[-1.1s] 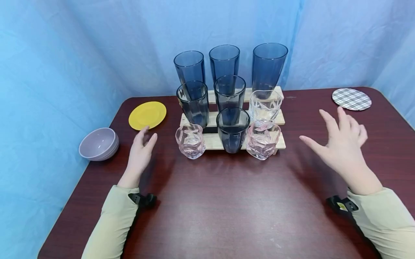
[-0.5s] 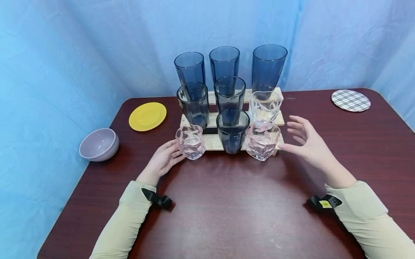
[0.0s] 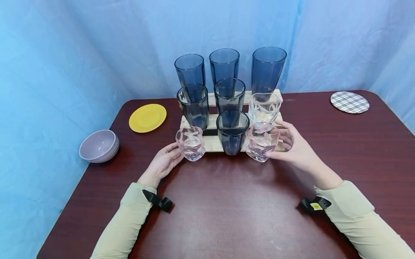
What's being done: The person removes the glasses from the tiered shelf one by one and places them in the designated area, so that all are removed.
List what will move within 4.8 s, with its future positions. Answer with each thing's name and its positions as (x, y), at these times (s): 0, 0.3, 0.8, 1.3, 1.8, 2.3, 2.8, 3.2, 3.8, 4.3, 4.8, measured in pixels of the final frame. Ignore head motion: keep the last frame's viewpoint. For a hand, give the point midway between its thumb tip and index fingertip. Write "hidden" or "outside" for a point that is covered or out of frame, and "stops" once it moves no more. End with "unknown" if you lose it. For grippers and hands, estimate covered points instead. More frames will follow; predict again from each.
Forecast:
pink faceted glass: (262, 142) (262, 142) (263, 143) (264, 143) (282, 139) (303, 134) (316, 123) (318, 116) (323, 110) stops
right hand: (273, 137) (269, 138) (265, 139) (264, 140) (286, 134) (307, 127) (320, 115) (323, 109) (326, 105) (328, 103) (330, 102)

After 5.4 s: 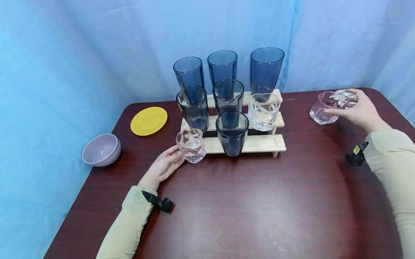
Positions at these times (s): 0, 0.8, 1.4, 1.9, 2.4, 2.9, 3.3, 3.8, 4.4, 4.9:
right hand: (338, 99) (338, 102) (307, 119) (280, 128) (259, 132) (245, 130) (238, 127) (235, 126) (234, 129) (240, 127)

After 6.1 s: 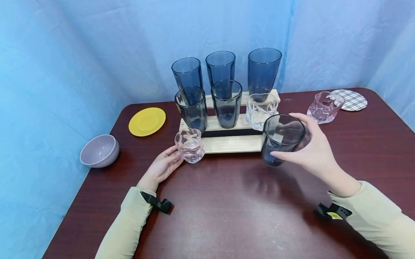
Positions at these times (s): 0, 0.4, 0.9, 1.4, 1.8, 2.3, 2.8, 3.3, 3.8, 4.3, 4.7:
dark smoky blue tumbler: (281, 140) (301, 136) (309, 134) (310, 128) (303, 120) (298, 112) (299, 107) (299, 106) (300, 103) (300, 100) (301, 99)
right hand: (283, 135) (305, 131) (313, 125) (313, 118) (308, 110) (300, 102) (303, 98) (304, 98) (305, 94) (305, 92) (306, 91)

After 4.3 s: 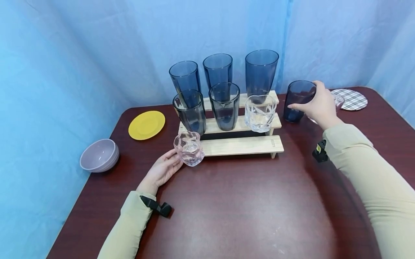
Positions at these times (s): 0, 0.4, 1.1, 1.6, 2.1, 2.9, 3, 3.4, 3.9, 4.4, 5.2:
right hand: (304, 92) (304, 92) (308, 89) (303, 98) (279, 114) (222, 140) (215, 143) (201, 146) (195, 146) (191, 145) (191, 147)

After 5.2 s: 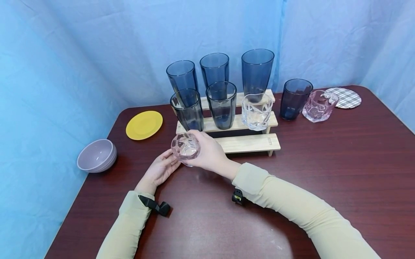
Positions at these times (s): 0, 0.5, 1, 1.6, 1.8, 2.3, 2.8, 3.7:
pink faceted glass: (186, 148) (190, 150) (201, 149) (228, 148) (241, 147) (271, 143) (299, 140) (346, 129)
right hand: (188, 146) (191, 147) (204, 146) (231, 145) (243, 143) (272, 140) (300, 136) (351, 121)

